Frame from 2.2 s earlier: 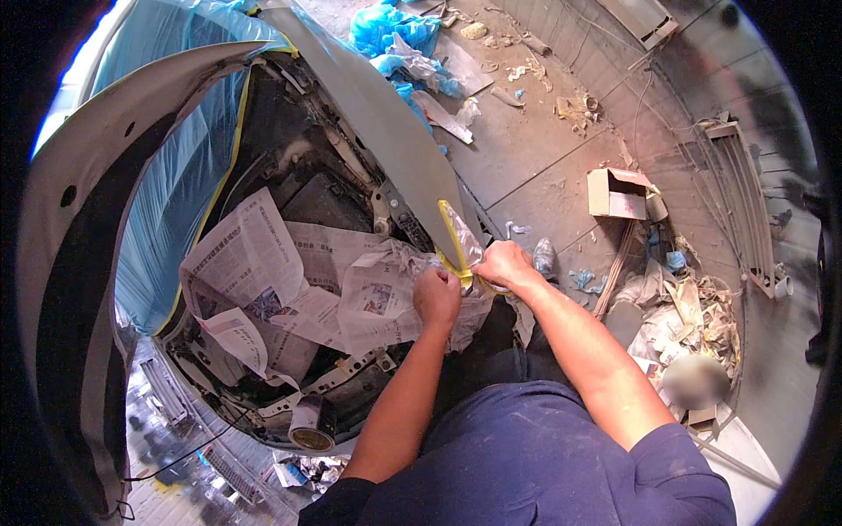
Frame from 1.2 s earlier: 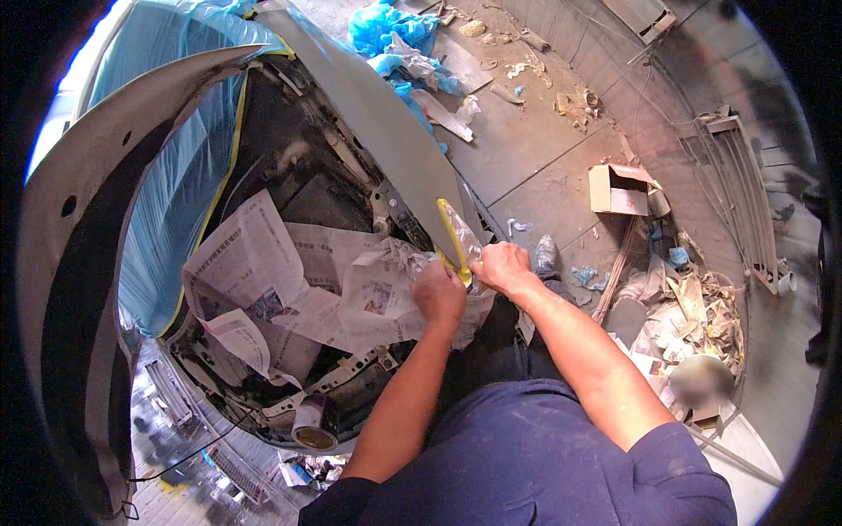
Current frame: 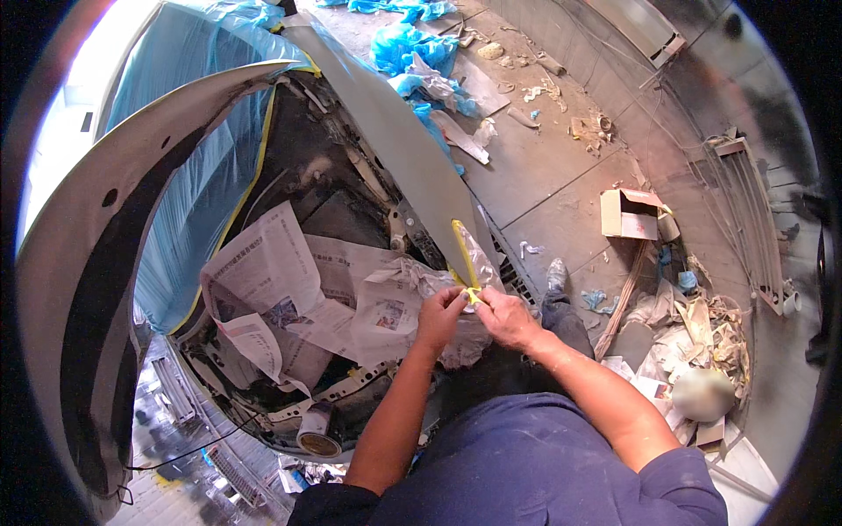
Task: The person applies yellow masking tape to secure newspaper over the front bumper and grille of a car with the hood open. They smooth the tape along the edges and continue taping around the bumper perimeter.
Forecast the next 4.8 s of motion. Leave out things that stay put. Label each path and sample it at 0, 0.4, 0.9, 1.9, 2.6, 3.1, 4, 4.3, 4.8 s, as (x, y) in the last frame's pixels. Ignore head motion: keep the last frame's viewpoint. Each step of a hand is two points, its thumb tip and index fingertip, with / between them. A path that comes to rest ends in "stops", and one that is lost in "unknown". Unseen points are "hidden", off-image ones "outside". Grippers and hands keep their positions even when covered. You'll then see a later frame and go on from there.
yellow masking tape roll: (475, 301) (461, 298) (466, 311) (467, 308) (473, 322) (470, 316) (464, 315) (450, 316) (455, 313)
left hand: (462, 294)/(464, 293) (431, 272)/(429, 271) (421, 238)/(421, 236) (431, 247)/(421, 231) (434, 253)/(421, 228) (439, 263)/(420, 228) (447, 270)/(420, 227) (447, 268)/(419, 227) (430, 286)/(426, 276)
right hand: (477, 303)/(481, 299) (457, 290)/(463, 305) (453, 282)/(461, 301) (454, 280)/(464, 297) (459, 292)/(463, 307) (457, 286)/(460, 301) (458, 282)/(455, 299) (452, 283)/(445, 296) (448, 297)/(448, 317)

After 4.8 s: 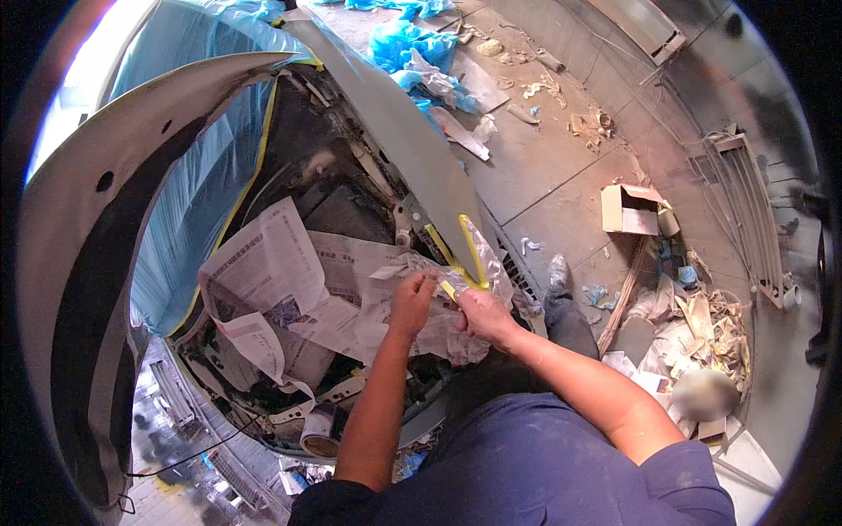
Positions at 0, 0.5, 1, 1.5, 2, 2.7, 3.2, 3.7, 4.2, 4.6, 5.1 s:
yellow masking tape roll: (463, 309) (456, 317) (452, 319) (456, 315) (458, 313) (457, 312) (457, 311) (455, 305) (454, 303) (440, 319) (471, 318)
left hand: (436, 282)/(432, 273) (428, 269)/(427, 266) (420, 237)/(423, 230) (420, 235)/(420, 225) (420, 233)/(417, 232) (423, 242)/(418, 231) (435, 256)/(422, 228) (442, 264)/(422, 226) (443, 270)/(422, 226) (446, 267)/(421, 226) (432, 258)/(420, 231)
right hand: (456, 293)/(456, 314) (452, 288)/(449, 308) (444, 287)/(447, 307) (446, 285)/(449, 304) (450, 283)/(452, 300) (450, 281)/(451, 300) (451, 279)/(452, 296) (453, 272)/(451, 290) (458, 271)/(452, 285) (434, 291)/(425, 299) (465, 290)/(461, 312)

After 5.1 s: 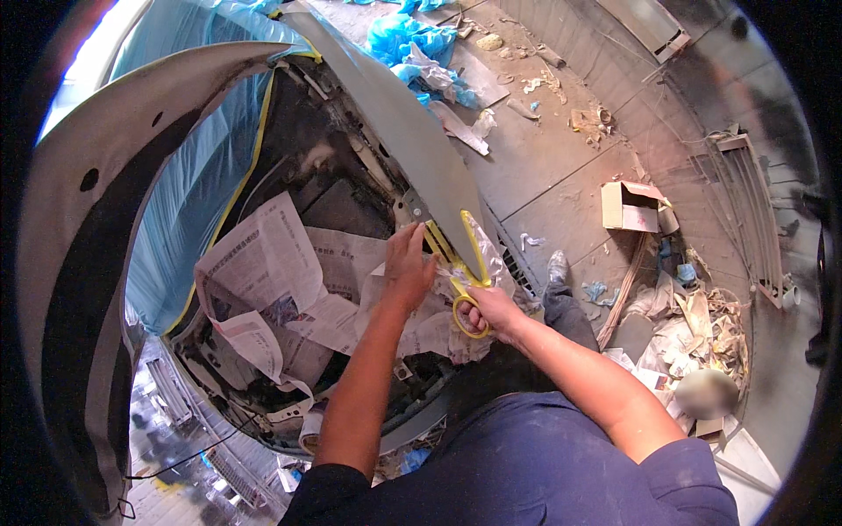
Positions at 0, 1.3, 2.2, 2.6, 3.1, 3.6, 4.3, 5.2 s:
yellow masking tape roll: (472, 316) (462, 284) (464, 306) (465, 303) (465, 302) (463, 306) (473, 311) (472, 306)
left hand: (433, 254)/(421, 227) (447, 272)/(447, 269) (424, 229)/(422, 227) (423, 229)/(420, 223) (424, 231)/(422, 228) (429, 233)/(425, 228) (443, 259)/(423, 224) (450, 267)/(422, 224)
right hand: (467, 287)/(462, 309) (461, 277)/(463, 297) (455, 271)/(455, 298) (457, 270)/(457, 295) (458, 270)/(459, 293) (458, 274)/(460, 296) (463, 281)/(465, 301) (463, 273)/(460, 294)

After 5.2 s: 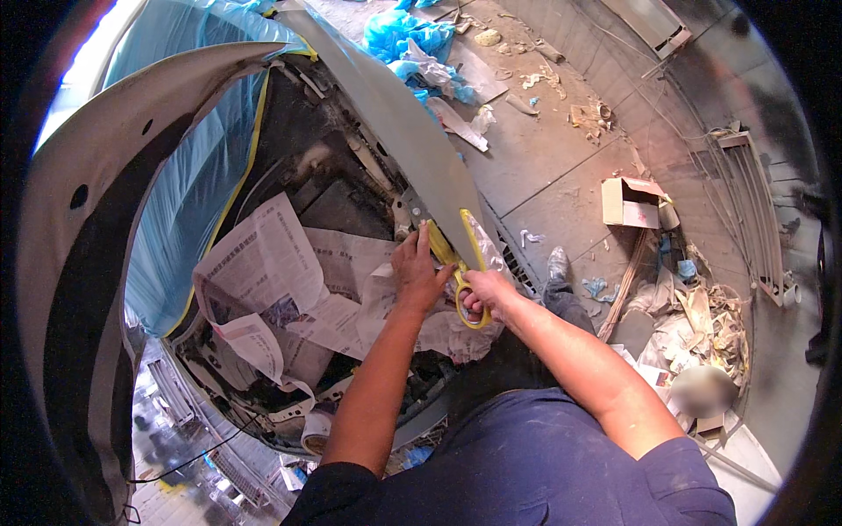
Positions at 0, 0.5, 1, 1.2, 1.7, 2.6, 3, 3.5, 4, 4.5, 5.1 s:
yellow masking tape roll: (472, 305) (452, 314) (491, 317) (571, 322) (604, 355) (625, 347) (615, 365) (495, 351) (492, 338) stops
crumpled newspaper sheet: (389, 296) (389, 296) (389, 296) (389, 296) (389, 296) (427, 312) (430, 311) (431, 306) stops
left hand: (450, 266)/(422, 223) (450, 268)/(418, 217) (449, 266)/(415, 217) (452, 262)/(443, 228) (473, 234)/(462, 205) (465, 364)/(468, 353) (462, 354)/(464, 348) (466, 348)/(467, 344) (469, 342)/(470, 338) (466, 339)/(467, 335) (461, 348)/(462, 346)
right hand: (463, 272)/(461, 293) (450, 280)/(446, 295) (481, 297)/(485, 317) (568, 297)/(567, 316) (611, 329)/(600, 346) (623, 330)/(620, 344) (606, 357)/(610, 362) (471, 362)/(489, 346) (472, 344)/(488, 335) stops

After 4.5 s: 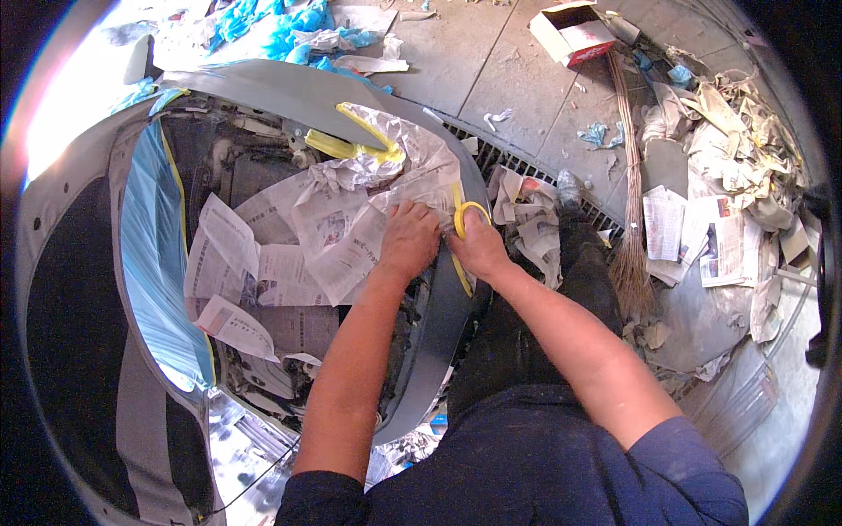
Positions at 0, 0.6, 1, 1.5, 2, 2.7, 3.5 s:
yellow masking tape roll: (471, 222) (468, 224) (468, 225) (481, 229) (474, 278) (459, 283) (465, 259)
left hand: (434, 231)/(432, 226) (429, 242)/(430, 240) (425, 253)/(429, 248) (417, 269)/(428, 247) (429, 277)/(429, 264) (423, 272)/(419, 274) (421, 248)/(416, 254)
right hand: (450, 235)/(466, 219) (447, 236)/(466, 221) (451, 238)/(466, 222) (453, 240)/(473, 225) (458, 289)/(471, 283) (445, 280)/(465, 279) (450, 250)/(474, 249)

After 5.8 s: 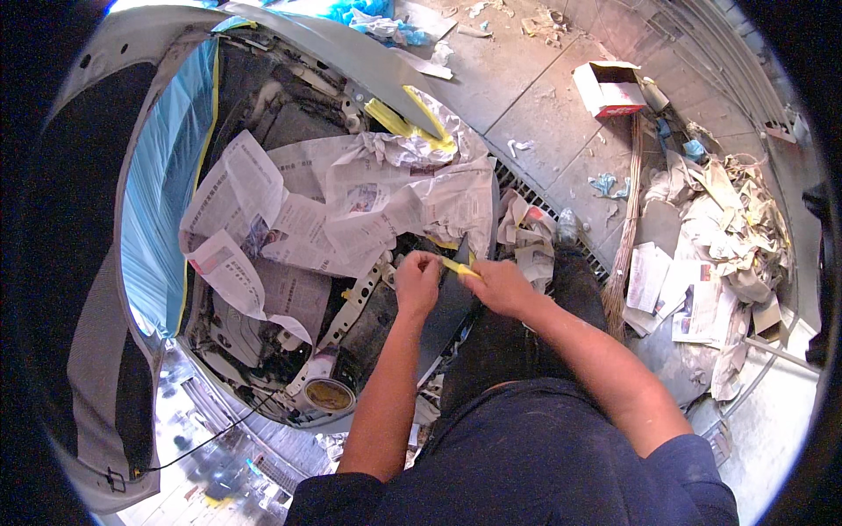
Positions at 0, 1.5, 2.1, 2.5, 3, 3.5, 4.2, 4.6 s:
yellow masking tape roll: (475, 279) (477, 271) (452, 302) (467, 274) (472, 268) (476, 278) (477, 275) (478, 271)
left hand: (438, 262)/(434, 262) (450, 249)/(427, 242) (455, 244)/(426, 237) (437, 267)/(450, 265) (456, 273)/(453, 268) (448, 273)/(443, 274) (434, 250)/(431, 250) (437, 250)/(430, 248)
right hand: (462, 279)/(476, 277) (462, 256)/(483, 263) (441, 316)/(451, 308) (466, 292)/(472, 286) (475, 293)/(481, 288) (472, 291)/(479, 287) (466, 267)/(483, 270) (466, 261)/(484, 266)

